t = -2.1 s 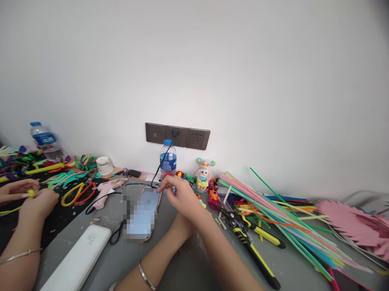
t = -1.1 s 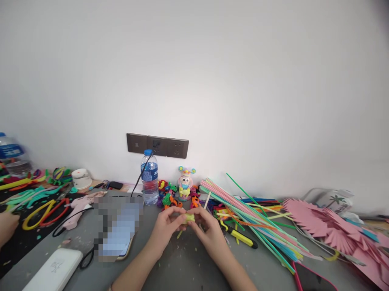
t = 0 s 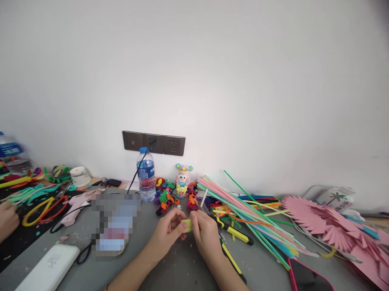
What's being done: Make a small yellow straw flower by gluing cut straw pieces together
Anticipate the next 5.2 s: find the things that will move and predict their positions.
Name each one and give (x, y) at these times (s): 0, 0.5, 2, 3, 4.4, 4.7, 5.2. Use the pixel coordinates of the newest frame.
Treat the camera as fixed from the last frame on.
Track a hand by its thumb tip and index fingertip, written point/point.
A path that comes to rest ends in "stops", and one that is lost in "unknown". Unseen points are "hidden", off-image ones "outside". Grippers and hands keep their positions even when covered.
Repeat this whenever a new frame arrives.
small yellow straw flower: (187, 225) (184, 224) (186, 228) (186, 226) (185, 224) (183, 216) (183, 218)
left hand: (189, 222)/(187, 223) (190, 230)/(186, 228) (191, 230)/(186, 247) (189, 229)/(186, 229) (184, 218)/(179, 226) (181, 211)/(178, 219) (182, 214)/(178, 222)
right hand: (192, 212)/(190, 228) (188, 215)/(192, 233) (189, 216)/(187, 244) (190, 213)/(194, 230) (187, 216)/(191, 226) (184, 217)/(184, 215) (185, 217)/(184, 220)

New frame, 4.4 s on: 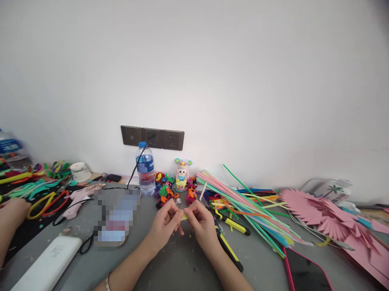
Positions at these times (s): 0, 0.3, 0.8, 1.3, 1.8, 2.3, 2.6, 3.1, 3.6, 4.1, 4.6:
small yellow straw flower: (184, 216) (182, 209) stops
right hand: (185, 208)/(189, 218) (183, 210)/(183, 208) (183, 210)/(183, 212) (185, 208)/(186, 214) (189, 204)/(183, 205) (186, 205)/(181, 209) (187, 207)/(182, 208) (186, 208)/(182, 208) (185, 209)/(181, 206) (186, 207)/(182, 207) (187, 207)/(180, 210)

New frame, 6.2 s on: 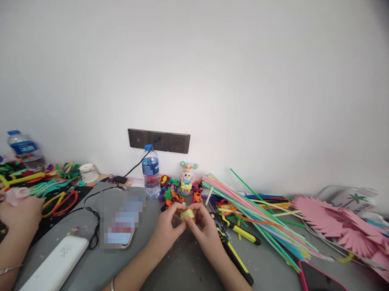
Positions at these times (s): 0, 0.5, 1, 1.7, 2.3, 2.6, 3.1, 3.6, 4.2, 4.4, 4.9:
small yellow straw flower: (187, 214) (177, 212) (173, 222) (173, 229) (175, 228) (172, 221) (175, 226) (176, 226) (176, 221) (176, 220) (179, 222)
left hand: (189, 218)/(188, 214) (178, 217)/(182, 217) (186, 215)/(172, 225) (186, 222)/(172, 233) (186, 220)/(171, 231) (185, 214)/(172, 226) (186, 218)/(171, 228) (185, 220)/(173, 229) (185, 217)/(177, 227) (184, 219)/(181, 211) (181, 227)/(183, 197)
right hand: (187, 215)/(187, 211) (194, 212)/(190, 209) (194, 211)/(189, 209) (192, 212)/(189, 209) (194, 211)/(190, 208) (195, 211)/(191, 207) (195, 210)/(190, 207) (193, 211)/(189, 207) (189, 214)/(185, 214) (186, 217)/(184, 211) (180, 228)/(176, 220)

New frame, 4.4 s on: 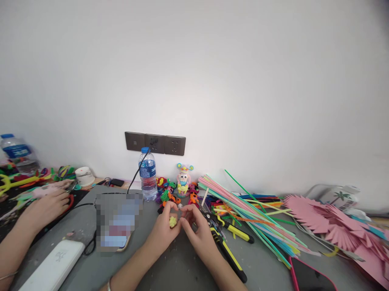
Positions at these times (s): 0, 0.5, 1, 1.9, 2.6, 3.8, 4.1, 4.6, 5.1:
small yellow straw flower: (173, 221) (176, 223) (180, 214) (180, 213) (182, 213) (185, 214) (185, 215) (184, 212) (182, 214)
left hand: (181, 220)/(177, 213) (178, 228)/(180, 199) (181, 218)/(182, 203) (180, 217)/(184, 210) (181, 217)/(185, 211) (180, 219)/(186, 211) (181, 221)/(188, 210) (179, 217)/(187, 207) (177, 219)/(183, 213)
right hand: (183, 218)/(180, 212) (176, 229)/(173, 221) (184, 217)/(183, 213) (183, 214)/(184, 211) (182, 215)/(184, 209) (183, 215)/(184, 213) (182, 216)/(185, 213) (183, 216)/(181, 211) (181, 218)/(179, 209)

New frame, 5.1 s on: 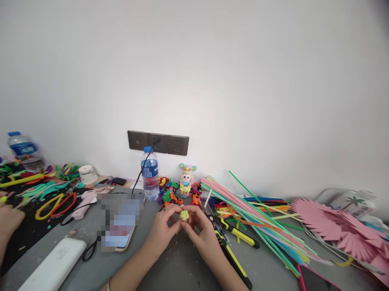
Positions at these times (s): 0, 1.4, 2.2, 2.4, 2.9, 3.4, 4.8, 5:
small yellow straw flower: (184, 215) (185, 217) (184, 222) (185, 222) (185, 223) (185, 225) (182, 222) (181, 224)
left hand: (179, 220)/(185, 215) (183, 217)/(188, 212) (186, 221)/(193, 214) (187, 222)/(193, 214) (187, 222)/(194, 215) (188, 224)/(194, 216) (186, 221)/(193, 217) (188, 223)/(190, 222)
right hand: (183, 219)/(182, 210) (184, 218)/(181, 213) (183, 221)/(176, 212) (183, 222)/(176, 213) (183, 222)/(176, 217) (182, 224)/(176, 218) (184, 219)/(178, 215) (182, 222)/(176, 218)

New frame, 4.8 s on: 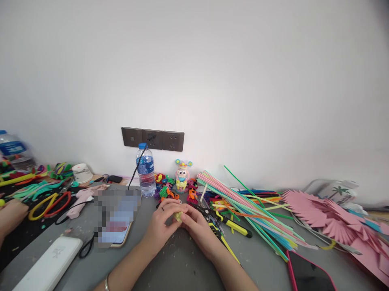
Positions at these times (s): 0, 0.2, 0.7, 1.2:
small yellow straw flower: (178, 217) (176, 218) (173, 228) (172, 227)
left hand: (182, 215)/(188, 211) (183, 218)/(186, 216) (189, 229)/(181, 231) (186, 222)/(176, 232)
right hand: (180, 213)/(173, 210) (178, 216)/(171, 213) (182, 210)/(173, 211) (171, 232)/(170, 224)

